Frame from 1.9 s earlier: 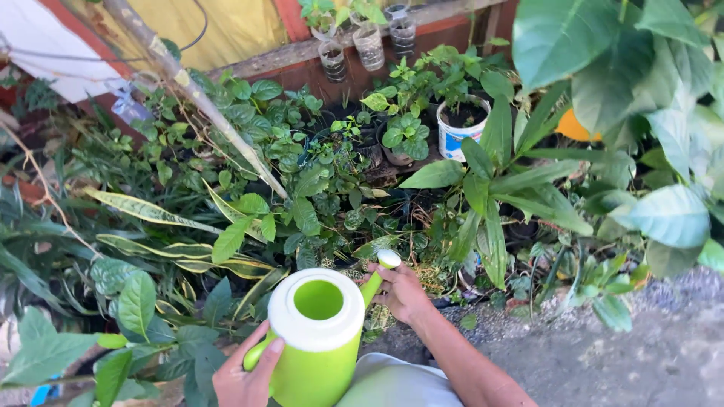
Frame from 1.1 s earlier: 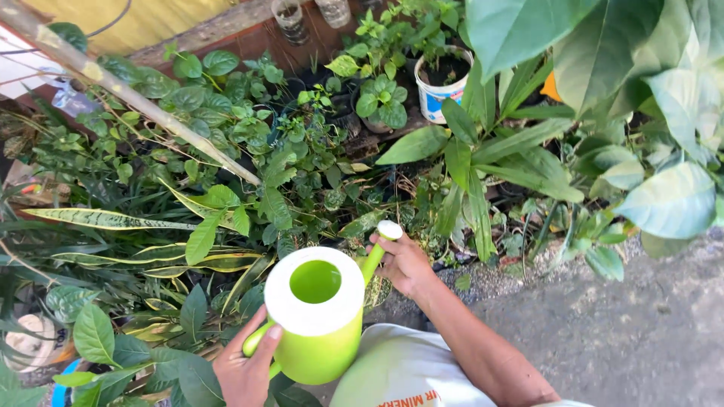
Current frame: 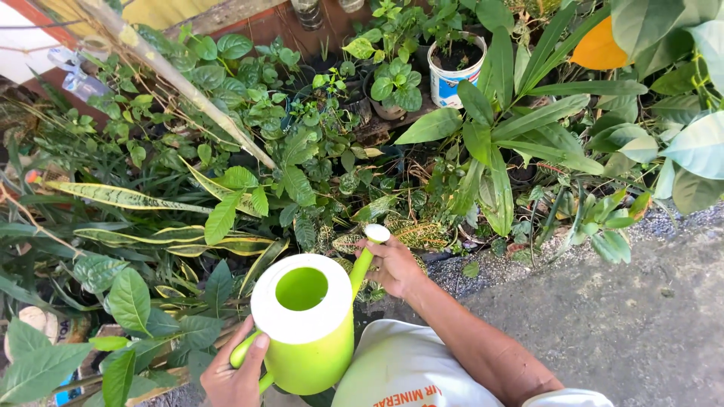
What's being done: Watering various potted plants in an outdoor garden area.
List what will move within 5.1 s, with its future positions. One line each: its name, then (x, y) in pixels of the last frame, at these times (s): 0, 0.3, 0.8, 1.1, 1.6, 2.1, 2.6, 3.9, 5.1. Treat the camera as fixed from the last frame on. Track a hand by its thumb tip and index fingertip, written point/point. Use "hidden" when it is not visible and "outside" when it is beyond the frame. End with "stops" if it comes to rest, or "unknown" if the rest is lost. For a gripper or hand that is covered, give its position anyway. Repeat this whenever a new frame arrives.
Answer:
green watering can with white top: (305, 324) (319, 308) (333, 286) (326, 286) (315, 315) (315, 327) (328, 312) (313, 312) (324, 293)
left hand: (264, 339)/(249, 319) (282, 315)/(268, 293) (304, 288)/(289, 268) (286, 293)/(271, 273) (271, 332)/(257, 310) (272, 341)/(256, 321) (296, 321)/(282, 298) (272, 326)/(260, 305) (294, 299)/(283, 278)
right hand: (370, 243)/(368, 234) (382, 235)/(380, 228) (396, 222)/(394, 214) (393, 217)/(391, 207) (379, 233)/(376, 226) (378, 245)/(375, 236) (392, 236)/(390, 232) (378, 236)/(378, 228) (388, 224)/(387, 219)

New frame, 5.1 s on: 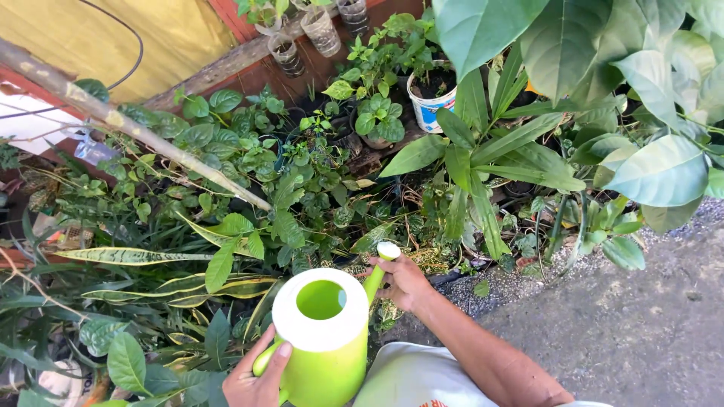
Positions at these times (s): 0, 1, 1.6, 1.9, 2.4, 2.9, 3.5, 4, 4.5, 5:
green watering can with white top: (320, 338) (308, 361) (305, 369) (312, 355) (328, 333) (316, 338) (302, 363) (307, 364) (323, 339) (318, 334)
left hand: (287, 349)/(278, 328) (265, 382)/(256, 358) (262, 388)/(250, 366) (273, 371)/(261, 349) (294, 342)/(283, 320) (277, 354)/(263, 333) (261, 384)/(249, 361) (267, 380)/(253, 356) (289, 350)/(278, 324) (277, 351)/(269, 325)
right hand: (380, 259)/(379, 254) (365, 271)/(364, 261) (365, 280)/(363, 269) (374, 270)/(371, 260) (384, 255)/(379, 249) (373, 253)/(373, 244) (360, 273)/(359, 262) (368, 276)/(365, 266) (384, 262)/(382, 255) (380, 253)/(381, 243)

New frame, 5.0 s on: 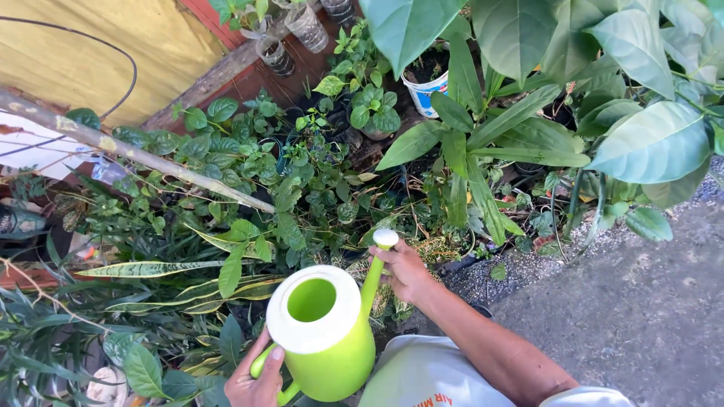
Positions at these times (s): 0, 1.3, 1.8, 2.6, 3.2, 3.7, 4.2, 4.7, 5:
green watering can with white top: (320, 333) (318, 368) (332, 342) (324, 352) (315, 376) (322, 370) (344, 340) (334, 339) (323, 353)
left hand: (279, 353)/(271, 328) (278, 387)/(263, 366) (298, 357)/(285, 331) (287, 374)/(272, 349) (278, 402)/(263, 379) (283, 390)/(265, 365) (311, 353)/(292, 331) (298, 363)/(281, 341) (286, 378)/(270, 356)
right hand: (377, 249)/(378, 238) (376, 277)/(373, 266) (390, 260)/(388, 252) (379, 262)/(378, 253) (364, 281)/(362, 272) (376, 278)/(372, 271) (392, 258)/(389, 253) (389, 252)/(385, 243) (377, 263)/(374, 252)

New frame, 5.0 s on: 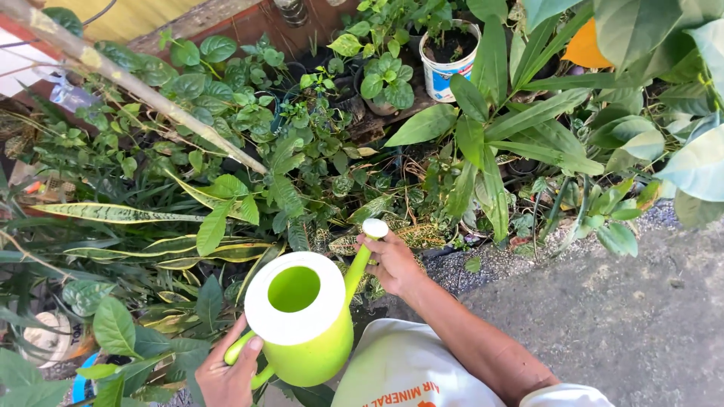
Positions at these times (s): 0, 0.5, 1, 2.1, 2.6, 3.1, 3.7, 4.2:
green watering can with white top: (300, 321) (280, 342) (290, 343) (304, 314) (297, 327) (309, 307) (317, 299) (304, 319)
left hand: (259, 341)/(244, 316) (237, 365)/(225, 337) (249, 359)/(236, 334) (264, 329)/(251, 303) (252, 342)/(242, 317) (271, 313)/(259, 288) (280, 305)/(268, 279) (259, 333)/(252, 307)
right hand: (367, 239)/(366, 228) (349, 259)/(348, 247) (356, 260)/(354, 251) (375, 238)/(374, 230) (367, 250)/(368, 240) (381, 239)/(381, 229) (389, 233)/(390, 227) (376, 244)/(376, 236)

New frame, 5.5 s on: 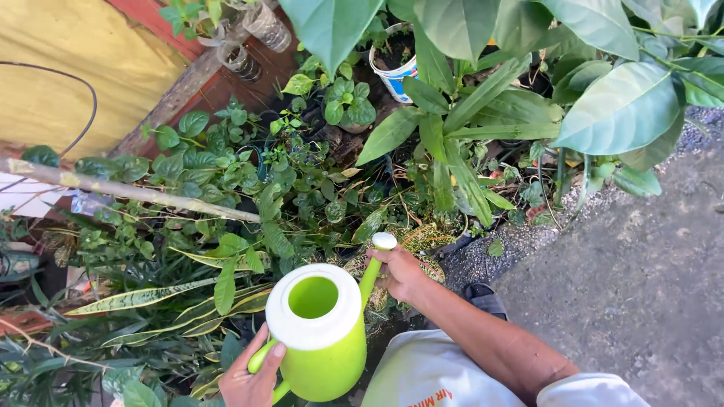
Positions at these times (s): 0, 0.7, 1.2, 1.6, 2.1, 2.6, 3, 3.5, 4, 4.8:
green watering can with white top: (317, 332) (305, 353) (288, 403) (296, 393) (312, 345) (317, 339) (311, 359) (305, 379) (315, 360) (318, 344)
left hand: (282, 347)/(268, 324) (266, 378)/(255, 355) outside/(242, 401) outside/(249, 392) (277, 359)/(262, 336) (279, 359)/(265, 337) (270, 386)/(261, 360) (264, 406)/(254, 379) (277, 383)/(262, 359) (279, 367)/(266, 341)
right hand: (373, 253)/(374, 245) (354, 263)/(354, 254) (329, 301)/(332, 292) (342, 293)/(341, 285) (371, 262)/(369, 255) (372, 255)/(373, 247) (363, 268)/(362, 259) (356, 284)/(355, 274) (367, 272)/(367, 264) (371, 259)/(371, 251)

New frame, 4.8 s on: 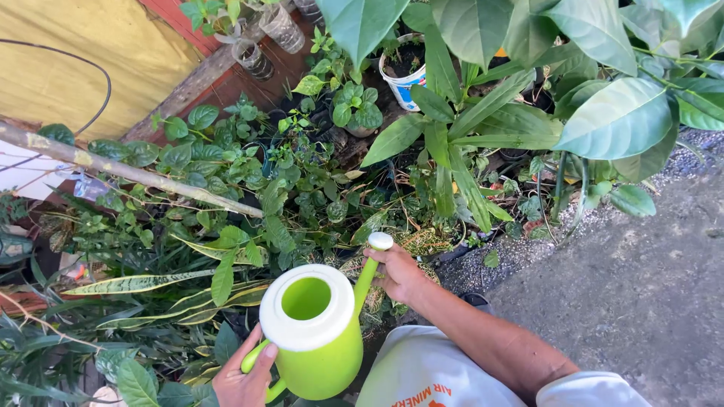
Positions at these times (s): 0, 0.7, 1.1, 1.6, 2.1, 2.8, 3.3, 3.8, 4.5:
green watering can with white top: (312, 332) (291, 363) (297, 356) (312, 322) (311, 332) (300, 359) (311, 334) (314, 317) (293, 359)
left hand: (272, 351)/(262, 326) (250, 387)/(241, 363) (258, 375)/(244, 353) (276, 336)/(262, 314) (272, 350)/(261, 328) (260, 381)/(249, 359) (277, 346)/(263, 323) (278, 329)/(264, 308) (252, 381)/(243, 358)
right hand: (369, 252)/(370, 245) (346, 274)/(346, 266) (353, 271)/(354, 264) (372, 246)/(374, 238) (370, 251)/(370, 243) (354, 271)/(354, 262) (368, 257)/(369, 250) (374, 242)/(375, 236) (347, 273)/(348, 263)

